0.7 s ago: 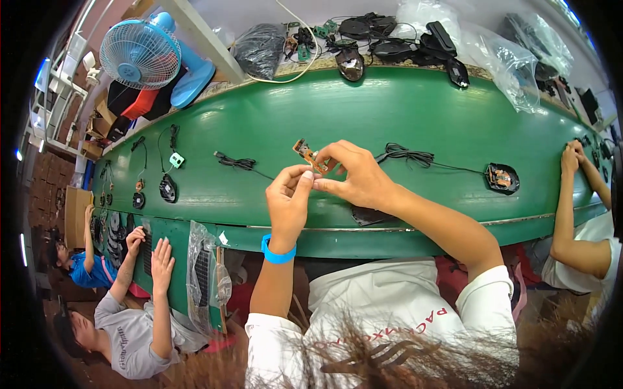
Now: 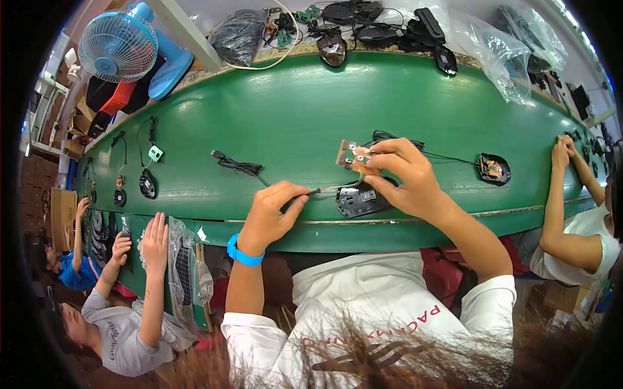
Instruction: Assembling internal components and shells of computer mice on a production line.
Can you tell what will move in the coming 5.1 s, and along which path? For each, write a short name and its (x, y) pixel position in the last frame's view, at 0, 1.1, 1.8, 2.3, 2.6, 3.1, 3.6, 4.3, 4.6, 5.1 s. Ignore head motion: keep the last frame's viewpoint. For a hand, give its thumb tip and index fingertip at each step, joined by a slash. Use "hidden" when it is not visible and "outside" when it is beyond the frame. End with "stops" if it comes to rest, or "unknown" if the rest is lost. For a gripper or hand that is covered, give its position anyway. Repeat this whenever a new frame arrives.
orange mouse circuit board with USB cable: (358, 159) (384, 187) (383, 185) (375, 194) (375, 196) (376, 199) (376, 202) (376, 201) (376, 201) (381, 201)
black mouse bottom shell: (365, 198) (365, 198) (370, 193) (374, 192) (373, 191) (373, 194) (374, 194) (382, 194) stops
left hand: (301, 197)/(305, 189) (334, 208)/(333, 207) (364, 229)/(368, 208) (368, 231)/(372, 208) (366, 232)/(371, 208) (359, 238)/(370, 214) (344, 240)/(360, 219) (353, 225)/(373, 210) (356, 225)/(374, 210) (358, 223)/(376, 210)
right hand: (368, 180)/(371, 165) (391, 205)/(394, 195) (396, 196)/(391, 187) (394, 202)/(381, 195) (395, 209)/(377, 200) (396, 214)/(379, 204) (396, 219)/(379, 204) (409, 216)/(394, 204) (407, 220)/(390, 202) (413, 223)/(395, 206)

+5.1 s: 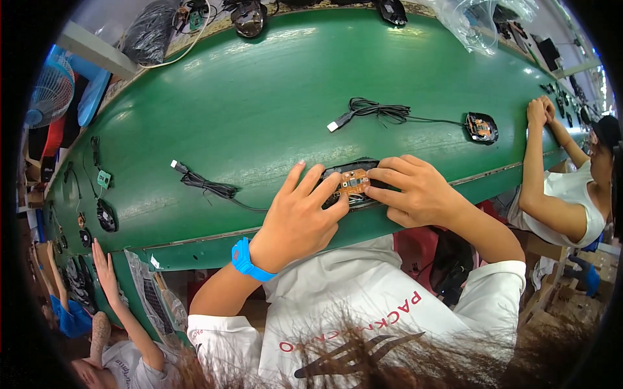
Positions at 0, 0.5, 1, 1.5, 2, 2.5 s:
orange mouse circuit board with USB cable: (349, 184) (352, 183) (355, 181) (355, 181) (349, 168) (352, 167)
black mouse bottom shell: (352, 184) (354, 184) (357, 182) (357, 182) (354, 168) (359, 166)
right hand: (391, 203)/(367, 188) (388, 209)/(365, 195) (387, 210)/(366, 194) (391, 202)/(374, 189) (395, 182)/(379, 171) (395, 178)/(384, 164)

